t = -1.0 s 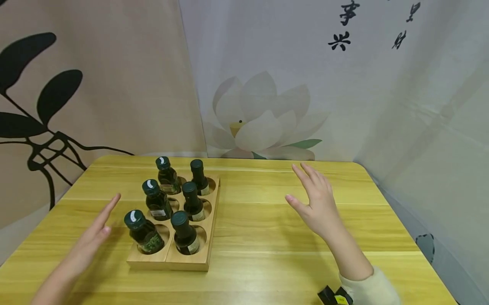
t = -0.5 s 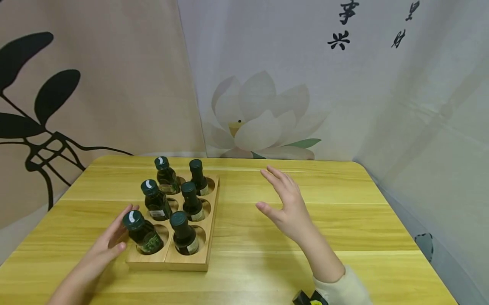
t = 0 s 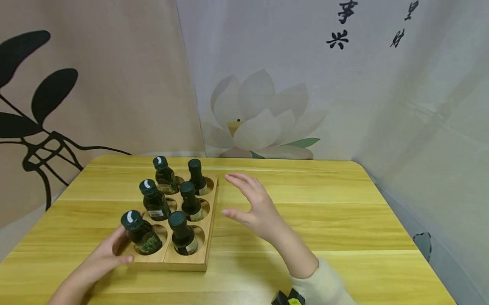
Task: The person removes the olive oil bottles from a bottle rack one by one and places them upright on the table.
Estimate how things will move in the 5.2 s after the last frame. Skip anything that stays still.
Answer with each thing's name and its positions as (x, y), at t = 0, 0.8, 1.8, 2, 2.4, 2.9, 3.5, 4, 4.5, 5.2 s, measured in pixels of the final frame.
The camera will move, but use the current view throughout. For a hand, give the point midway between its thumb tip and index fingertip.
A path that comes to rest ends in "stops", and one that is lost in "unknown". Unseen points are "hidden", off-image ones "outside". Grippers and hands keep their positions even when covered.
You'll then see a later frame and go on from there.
round dark olive oil bottle with green cap: (182, 235) (182, 235) (183, 235) (183, 235) (185, 231) (194, 219) (216, 192) (228, 171) (230, 159) (237, 172)
right hand: (219, 194) (181, 214) (171, 221) (172, 220) (176, 216) (185, 203) (209, 174) (222, 151) (225, 140) (232, 155)

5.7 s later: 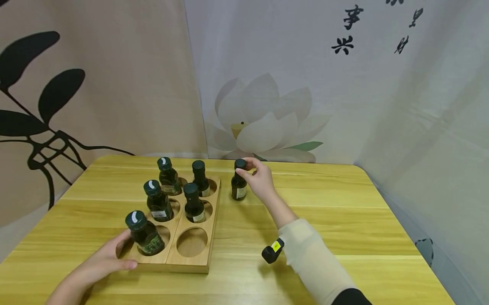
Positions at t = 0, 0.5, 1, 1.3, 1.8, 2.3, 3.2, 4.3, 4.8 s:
round dark olive oil bottle with green cap: (193, 204) (193, 204) (193, 204) (193, 204) (194, 204) (195, 204) (203, 194) (249, 175) (262, 166)
right hand: (234, 165) (237, 158) (216, 171) (197, 184) (185, 191) (185, 191) (195, 176) (243, 157) (258, 148)

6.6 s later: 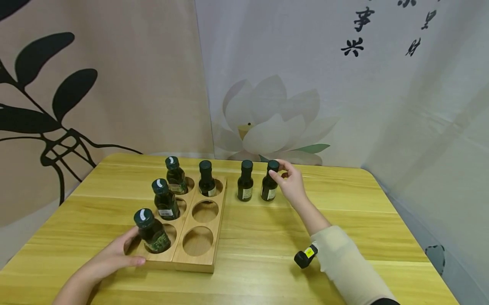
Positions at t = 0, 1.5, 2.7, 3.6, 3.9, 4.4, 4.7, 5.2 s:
round dark olive oil bottle with green cap: (207, 180) (207, 180) (206, 181) (210, 179) (212, 178) (215, 176) (221, 176) (234, 180)
right hand: (266, 167) (237, 149) (200, 165) (203, 163) (206, 161) (209, 158) (216, 158) (232, 160)

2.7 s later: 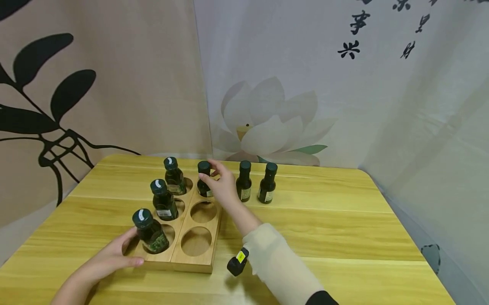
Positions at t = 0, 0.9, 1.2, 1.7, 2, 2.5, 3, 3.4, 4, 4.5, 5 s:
round dark olive oil bottle with green cap: (205, 180) (209, 179) (211, 178) (214, 175) (221, 176) (235, 179) (262, 179) (284, 176) (297, 170) (298, 170) (295, 179)
right hand: (198, 166) (202, 163) (204, 161) (208, 158) (214, 159) (231, 161) (259, 158) (283, 156) (296, 151) (298, 152) (295, 162)

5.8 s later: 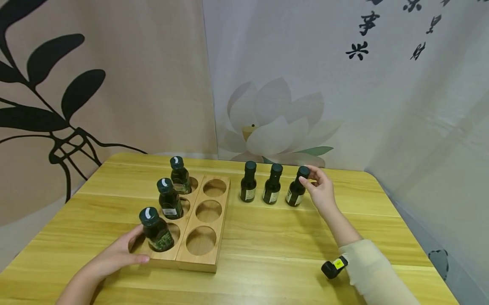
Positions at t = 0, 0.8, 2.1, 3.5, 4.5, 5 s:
square olive oil bottle with white-marked cap: (157, 230) (157, 230) (157, 230) (155, 230) (158, 216) (174, 201)
right hand: (297, 172) (288, 162) (164, 207) (141, 215) (144, 198) (161, 181)

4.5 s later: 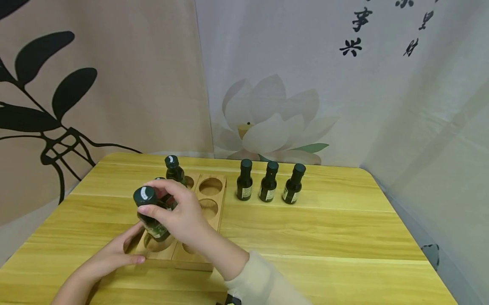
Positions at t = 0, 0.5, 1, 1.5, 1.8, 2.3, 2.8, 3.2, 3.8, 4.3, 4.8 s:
square olive oil bottle with white-marked cap: (153, 215) (168, 200) (193, 182) (225, 173) (242, 173) (247, 182) (247, 192) (245, 198) stops
right hand: (138, 198) (154, 180) (183, 160) (220, 151) (237, 151) (242, 163) (242, 176) (241, 181) (242, 177) (223, 170) (184, 180)

